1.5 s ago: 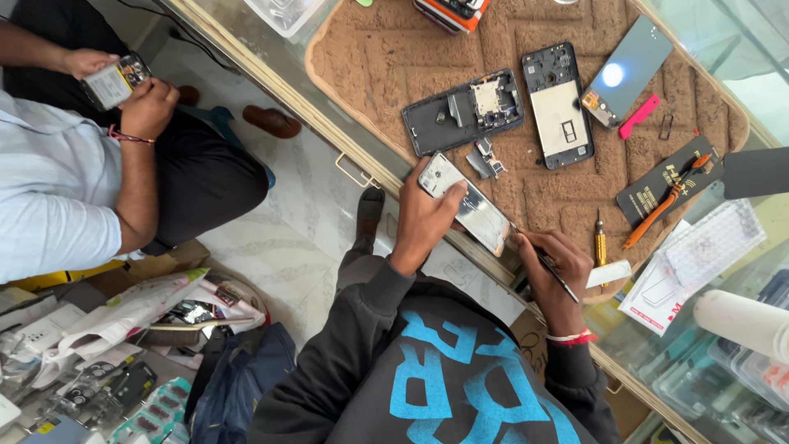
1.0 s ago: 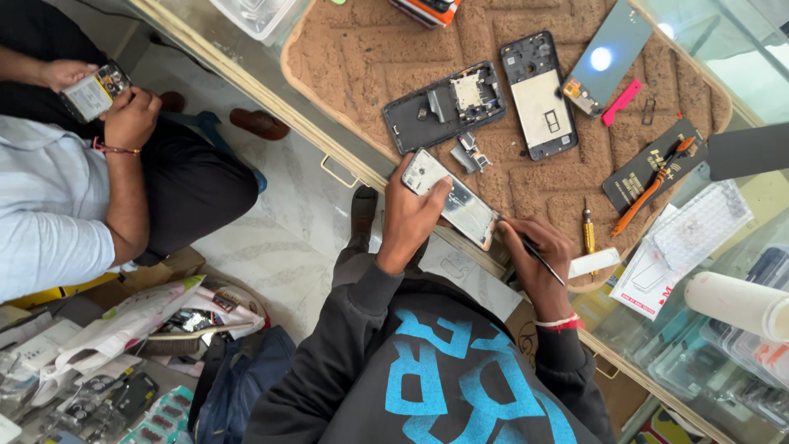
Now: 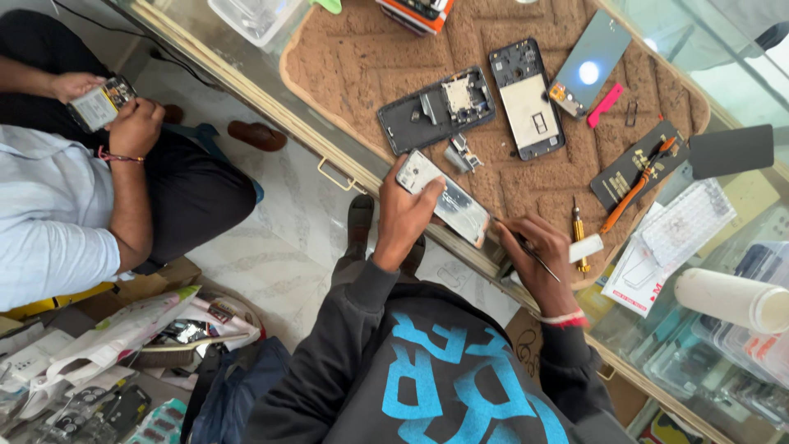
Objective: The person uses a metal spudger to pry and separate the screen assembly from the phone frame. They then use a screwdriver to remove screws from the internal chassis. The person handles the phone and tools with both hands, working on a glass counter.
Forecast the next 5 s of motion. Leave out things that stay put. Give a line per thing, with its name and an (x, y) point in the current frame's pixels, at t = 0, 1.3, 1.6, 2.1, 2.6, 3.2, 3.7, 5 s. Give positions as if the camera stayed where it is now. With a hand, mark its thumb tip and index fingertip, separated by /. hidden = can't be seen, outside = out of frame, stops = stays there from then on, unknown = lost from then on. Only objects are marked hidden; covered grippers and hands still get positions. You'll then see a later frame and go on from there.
black metal tweezers: (529, 250) (524, 240) (515, 233) (527, 255) (520, 242) (517, 234) (525, 240) (522, 244)
right hand: (496, 228)/(498, 222) (493, 223)/(494, 221) (487, 219)/(491, 216) (493, 224)/(495, 221) (488, 222)/(489, 216) (487, 213)/(489, 209) (491, 215)/(494, 214) (498, 221)/(501, 216)

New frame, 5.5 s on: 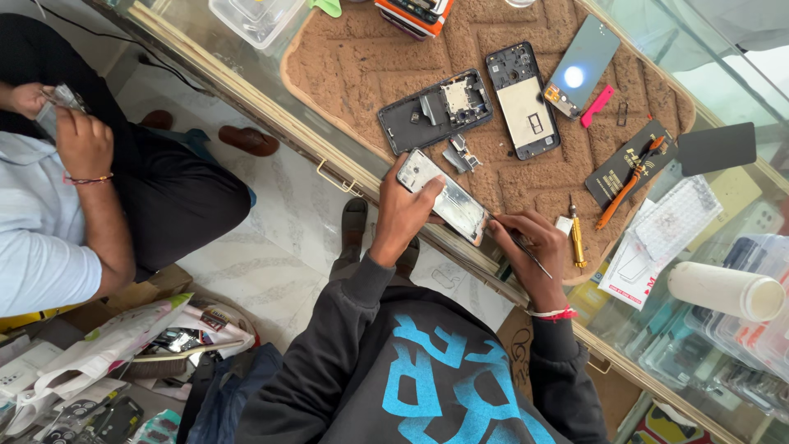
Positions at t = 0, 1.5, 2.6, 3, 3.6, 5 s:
black metal tweezers: (525, 250) (516, 252) (530, 236) (531, 237) (520, 231) (514, 234)
right hand: (495, 225)/(496, 219) (492, 222)/(498, 223) (493, 220)/(496, 217) (495, 215)/(498, 214) (488, 213)/(490, 211) (479, 208)/(482, 203)

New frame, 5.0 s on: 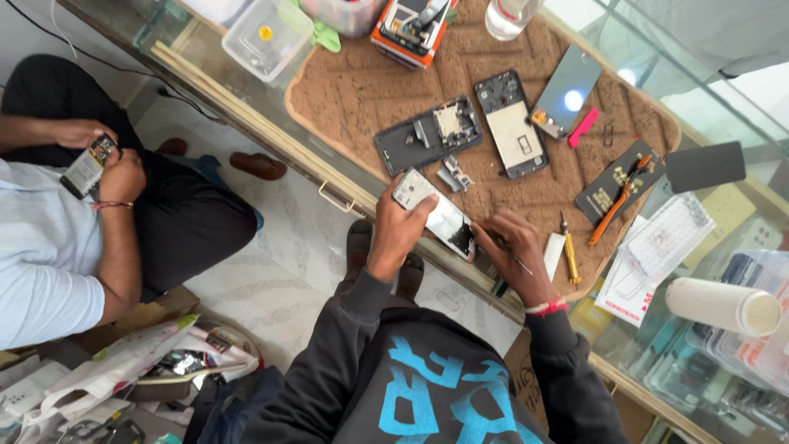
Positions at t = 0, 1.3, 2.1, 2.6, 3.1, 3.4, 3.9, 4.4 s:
silver phone mid-frame: (435, 215) (437, 216) (449, 224) (449, 224) (438, 230) (444, 228) (440, 225) (442, 215)
black metal tweezers: (505, 249) (505, 241) (523, 243) (555, 242) (568, 225) (575, 215) (548, 208) (542, 204)
left hand: (435, 192)/(429, 185) (433, 200)/(427, 191) (440, 208)/(424, 182) (441, 208)/(426, 178) (437, 210)/(427, 194) (442, 211)/(437, 204) (435, 206)/(433, 202) (435, 197)/(428, 196)
right hand: (471, 225)/(474, 220) (469, 222)/(474, 219) (493, 215)/(494, 211) (544, 231)/(547, 222) (552, 219)/(546, 232) (545, 209)/(552, 218) (539, 217)/(546, 216) (563, 262)/(563, 263)

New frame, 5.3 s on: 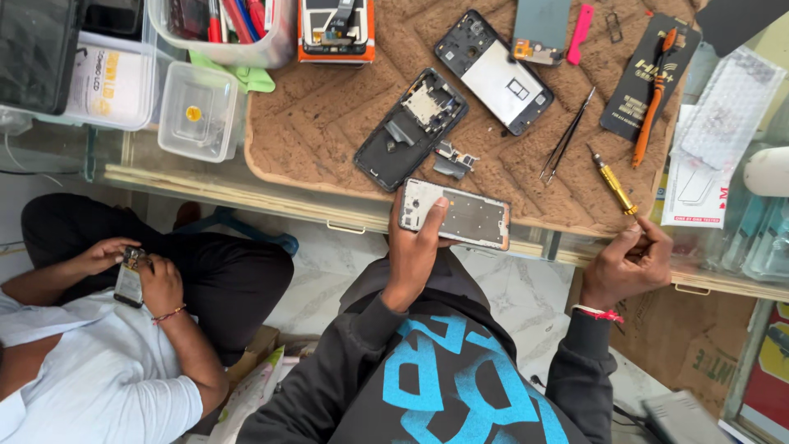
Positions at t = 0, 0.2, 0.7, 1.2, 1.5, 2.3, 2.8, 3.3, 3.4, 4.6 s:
silver phone mid-frame: (455, 215) (454, 215) (453, 215) (450, 214) (452, 215) (451, 225) (455, 233) stops
left hand: (442, 200)/(438, 194) (442, 202)/(440, 195) (441, 208)/(439, 194) (440, 210)/(440, 202) (442, 207)/(443, 200) (439, 214)/(438, 203) (440, 219)/(442, 207) (443, 213)/(443, 204) (443, 212)/(444, 204) (445, 212)/(447, 210)
right hand: (637, 227)/(640, 219) (636, 227)/(639, 217) (636, 232)/(640, 221) (634, 226)/(637, 215) (670, 201)/(675, 190) outside outside outside outside outside

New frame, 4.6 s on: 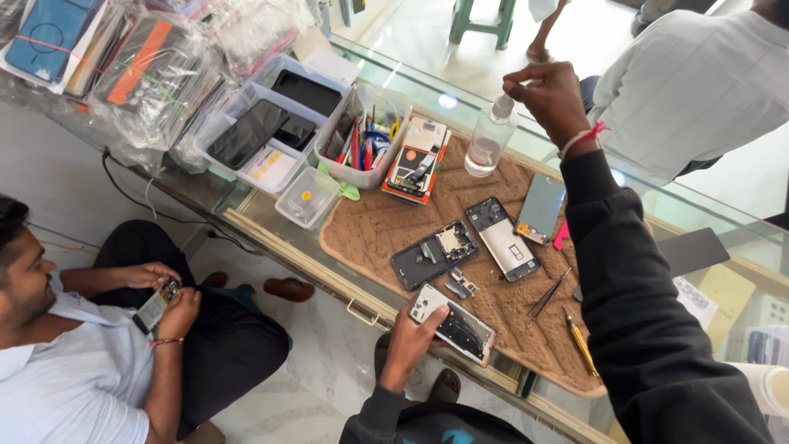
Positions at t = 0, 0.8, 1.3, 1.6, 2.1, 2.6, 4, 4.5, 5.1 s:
silver phone mid-frame: (452, 323) (455, 322) (448, 315) (457, 314) (459, 311) (473, 315) (482, 344) (478, 333) (476, 318)
orange-handled brush: hidden hidden (546, 262) (503, 306) (561, 308) (511, 316) (517, 296) (545, 290) (516, 324)
left hand: (443, 305)/(445, 306) (446, 303)/(444, 301) (428, 285)/(438, 283) (431, 281)/(452, 279) (425, 268)/(447, 270) (439, 280)/(469, 280) (451, 274)/(497, 284) (446, 277)/(482, 283) (443, 271)/(486, 273)
right hand: (505, 81)/(508, 75) (512, 74)/(513, 67) (530, 208)/(523, 200) (487, 298)/(485, 281) (551, 282)/(549, 272) (487, 310)/(495, 298) (494, 315)/(481, 298) (517, 290)/(513, 279) (491, 310)/(502, 301)

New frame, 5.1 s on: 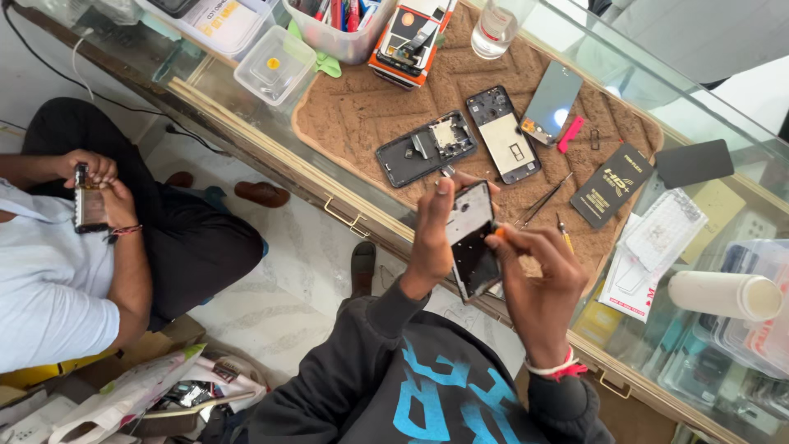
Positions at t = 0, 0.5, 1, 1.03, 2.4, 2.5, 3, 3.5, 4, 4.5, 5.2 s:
silver phone mid-frame: (473, 241) (481, 244) (477, 259) (477, 260) (471, 252) (468, 253) (466, 254) (458, 240) (461, 236) (438, 221) (455, 241)
orange-handled brush: (524, 247) (525, 237) (523, 231) (524, 229) (493, 233) (508, 222) (487, 223) (505, 252) (509, 250) (517, 305) hidden
left hand: (443, 183)/(490, 191) (451, 183)/(488, 199) (447, 191)/(491, 204) (450, 192)/(492, 201) (424, 183)/(493, 214) (421, 186)/(488, 206) (432, 190)/(482, 190) (423, 191)/(473, 194) (434, 179)/(476, 186) (388, 157)/(427, 161) (428, 186)/(452, 195)
right hand: (492, 232)/(506, 223) (496, 221)/(510, 210) (496, 217)/(508, 204) (498, 216)/(507, 203) (471, 213)/(481, 199) (476, 203)/(488, 190) (475, 209)/(484, 197) (475, 233)/(489, 225) (476, 221)/(490, 214) (507, 262)/(513, 254) (535, 211)/(537, 222)

